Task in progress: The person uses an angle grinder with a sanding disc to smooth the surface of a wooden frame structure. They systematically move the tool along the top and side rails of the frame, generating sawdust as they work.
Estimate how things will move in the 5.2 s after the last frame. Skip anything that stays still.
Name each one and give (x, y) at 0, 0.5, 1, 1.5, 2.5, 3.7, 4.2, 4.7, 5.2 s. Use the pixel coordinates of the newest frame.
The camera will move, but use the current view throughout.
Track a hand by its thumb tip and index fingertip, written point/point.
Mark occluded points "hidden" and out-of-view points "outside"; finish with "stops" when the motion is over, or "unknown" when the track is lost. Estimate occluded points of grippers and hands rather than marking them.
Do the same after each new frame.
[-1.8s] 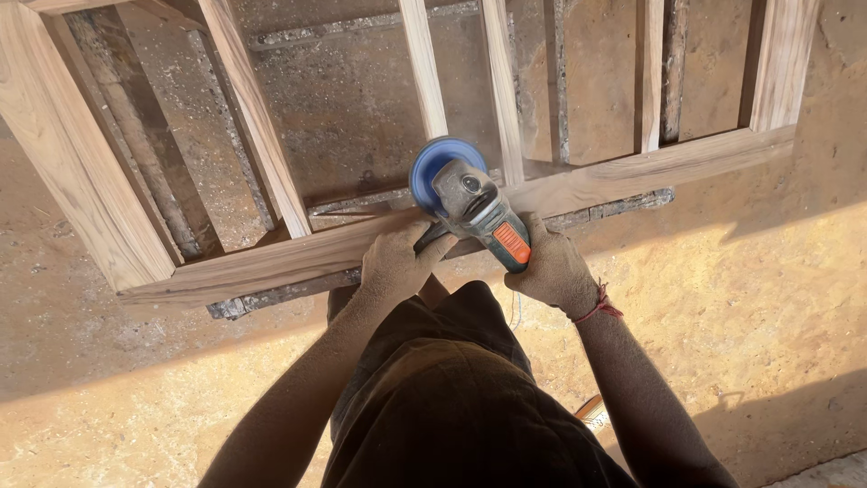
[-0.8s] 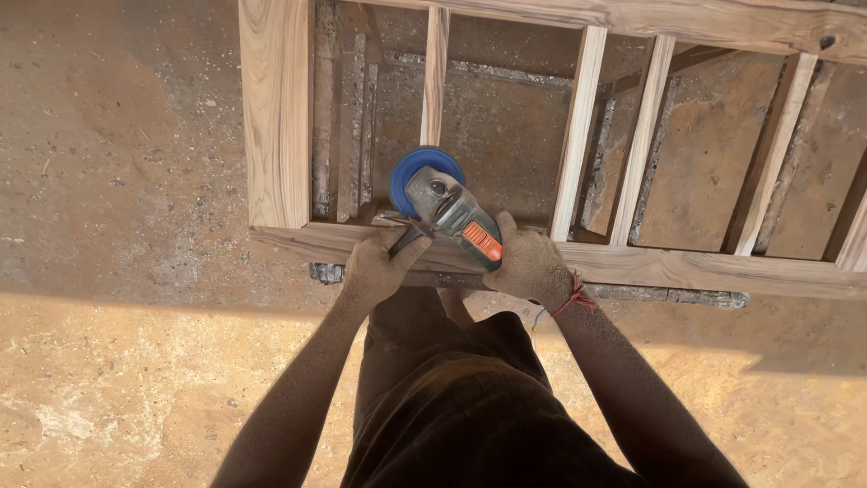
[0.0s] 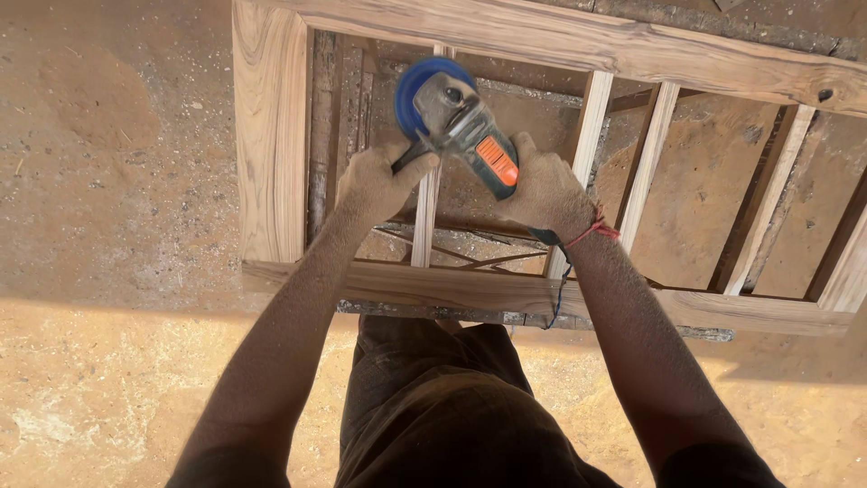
angle grinder with blue sanding disc: (467, 127) (424, 312) (494, 350) (572, 341) (365, 243) (342, 195) (298, 254) (326, 117) (403, 50)
left hand: (434, 162)/(418, 161) (400, 347)/(391, 331) (467, 385)/(459, 362) (543, 361)/(524, 332) (348, 290)/(342, 273) (331, 251)/(327, 236) (309, 300)/(319, 292) (304, 178)/(315, 173) (368, 95)/(368, 101)
right hand: (501, 212)/(515, 150) (476, 374)/(472, 301) (528, 411)/(535, 353) (565, 406)/(591, 360) (439, 282)/(414, 218) (426, 235)/(406, 180) (373, 258)/(342, 225) (421, 158)/(383, 89) (489, 125)/(476, 30)

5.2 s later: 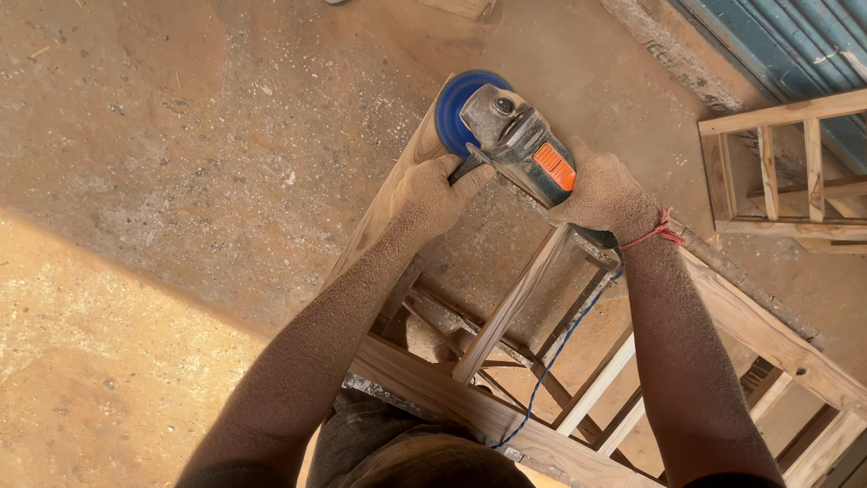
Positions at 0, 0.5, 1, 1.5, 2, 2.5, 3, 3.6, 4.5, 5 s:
angle grinder with blue sanding disc: (520, 137) (540, 142) (595, 180) (663, 227) (747, 283) (594, 174) (502, 94) (427, 194) (566, 139) (620, 163)
left hand: (490, 165)/(471, 160) (513, 170)/(493, 168) (571, 199)/(546, 192) (649, 242)/(619, 231) (739, 277)/(692, 261) (573, 182)/(533, 179) (469, 125)/(438, 130) (403, 236)/(390, 224) (544, 178)/(515, 182) (589, 181)/(550, 185)
right hand: (558, 222)/(573, 145) (567, 228)/(581, 155) (601, 262)/(622, 209) (655, 300)/(677, 254) (693, 333)/(718, 311) (585, 251)/(617, 200) (530, 185)/(546, 119) (497, 252)/(481, 192) (607, 217)/(613, 148) (616, 244)/(640, 177)

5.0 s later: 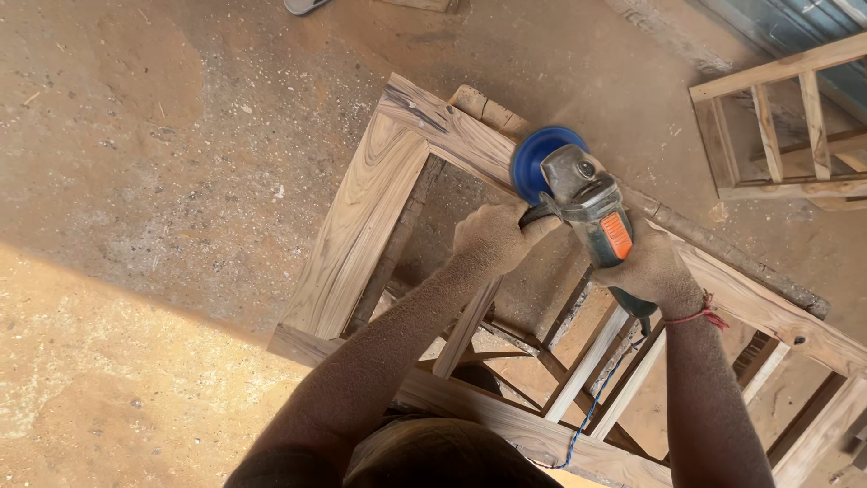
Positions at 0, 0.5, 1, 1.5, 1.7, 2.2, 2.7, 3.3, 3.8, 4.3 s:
angle grinder with blue sanding disc: (592, 203) (454, 164) (333, 361) (375, 287) (398, 242) (463, 156) (303, 368) (435, 159) (520, 204) (615, 257)
left hand: (559, 223)/(527, 226) (417, 203)/(407, 199) (331, 400)/(333, 385) (362, 340)/(369, 329) (381, 297)/(388, 302) (424, 207)/(418, 218) (311, 402)/(319, 398) (405, 208)/(394, 203) (493, 231)/(476, 228) (590, 270)/(563, 261)
right hand: (593, 280)/(615, 214) (488, 245)/(501, 175) (400, 383)/(382, 346) (444, 326)/(426, 274) (466, 292)/(445, 228) (520, 229)/(521, 154) (372, 375)/(347, 335) (486, 234)/(491, 157) (542, 287)/(559, 232) (609, 331)/(636, 289)

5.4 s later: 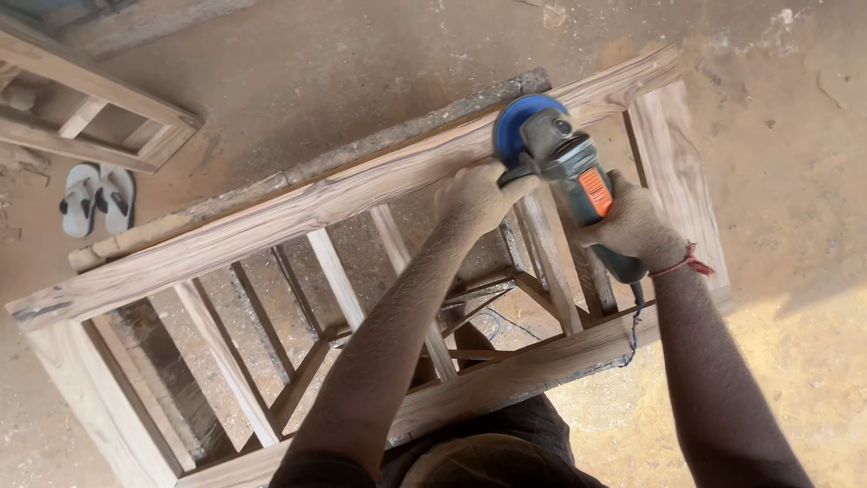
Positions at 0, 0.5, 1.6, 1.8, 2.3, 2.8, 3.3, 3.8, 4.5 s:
angle grinder with blue sanding disc: (569, 160) (263, 266) (532, 163) (560, 153) (625, 140) (683, 141) (514, 194) (559, 327) (567, 399)
left hand: (538, 184)/(505, 194) (251, 300)/(247, 300) (510, 196)/(483, 216) (537, 187)/(512, 197) (599, 167)/(567, 177) (658, 153)/(610, 163) (489, 227)/(463, 238) (537, 350)/(505, 343) (545, 420)/(518, 397)
right hand: (580, 242)/(597, 191) (339, 315)/(318, 259) (576, 240)/(579, 177) (605, 231)/(605, 173) (656, 223)/(663, 157) (679, 229)/(702, 173) (554, 268)/(556, 210) (583, 395)/(591, 344) (567, 461)/(585, 416)

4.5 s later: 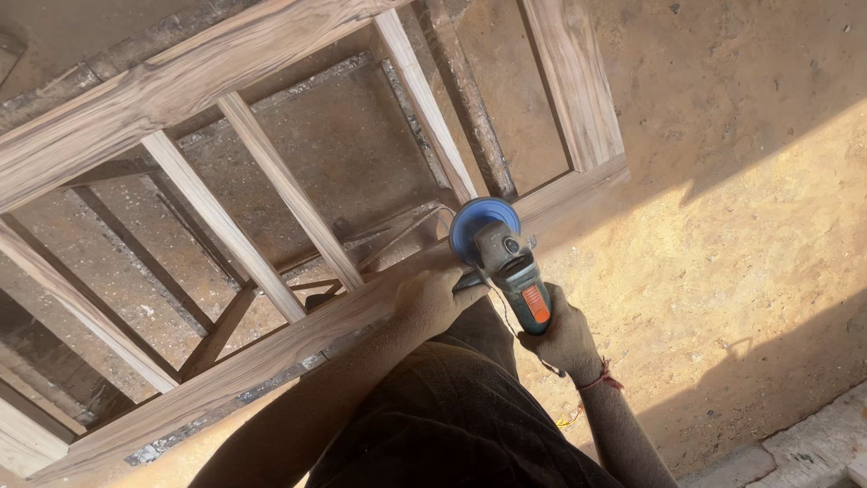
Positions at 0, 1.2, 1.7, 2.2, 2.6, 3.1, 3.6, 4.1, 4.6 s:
angle grinder with blue sanding disc: (515, 271) (478, 135) (530, 242) (546, 285) (484, 134) (458, 108) (509, 222) (538, 284) (517, 212)
left hand: (488, 291)/(463, 278) (442, 156)/(419, 171) (500, 260)/(474, 247) (517, 295)/(490, 281) (449, 156)/(422, 157) (424, 133)/(402, 141) (478, 241)/(450, 231) (510, 302)/(492, 283) (485, 228)/(460, 223)
right hand: (522, 334)/(537, 288) (500, 213)/(516, 161) (545, 308)/(559, 264) (546, 346)/(567, 302) (503, 213)/(517, 165) (480, 187)/(498, 141) (531, 289)/(545, 241) (556, 351)/(569, 307) (524, 285)/(546, 236)

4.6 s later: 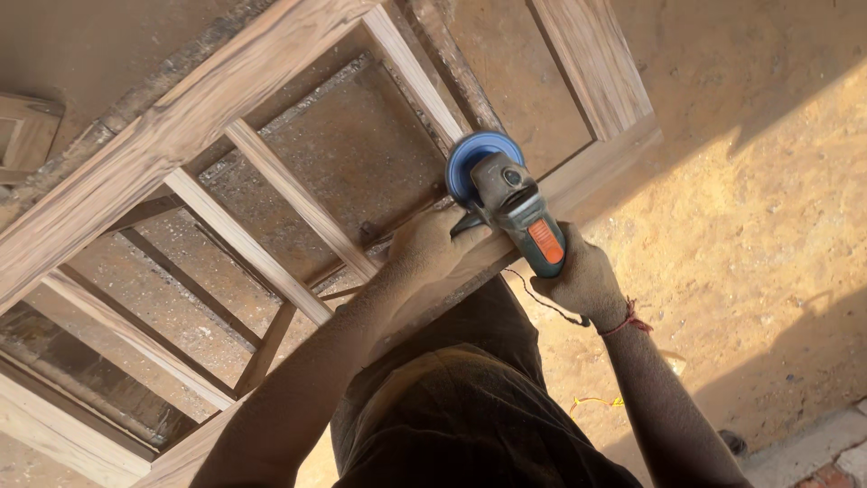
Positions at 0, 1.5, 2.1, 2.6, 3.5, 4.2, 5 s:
angle grinder with blue sanding disc: (519, 210) (564, 279) (470, 132) (284, 124) (451, 326) (386, 289) (315, 116)
left hand: (487, 233)/(463, 228) (535, 301)/(516, 282) (437, 161)/(420, 163) (259, 168)/(264, 171) (435, 372)/(421, 349) (371, 338)/(366, 329) (294, 166)/(288, 166)
right hand: (535, 280)/(552, 228) (587, 336)/(597, 293) (497, 209)/(518, 160) (374, 193)/(356, 125) (514, 359)/(497, 311) (454, 327)/(433, 273) (406, 176)/(385, 105)

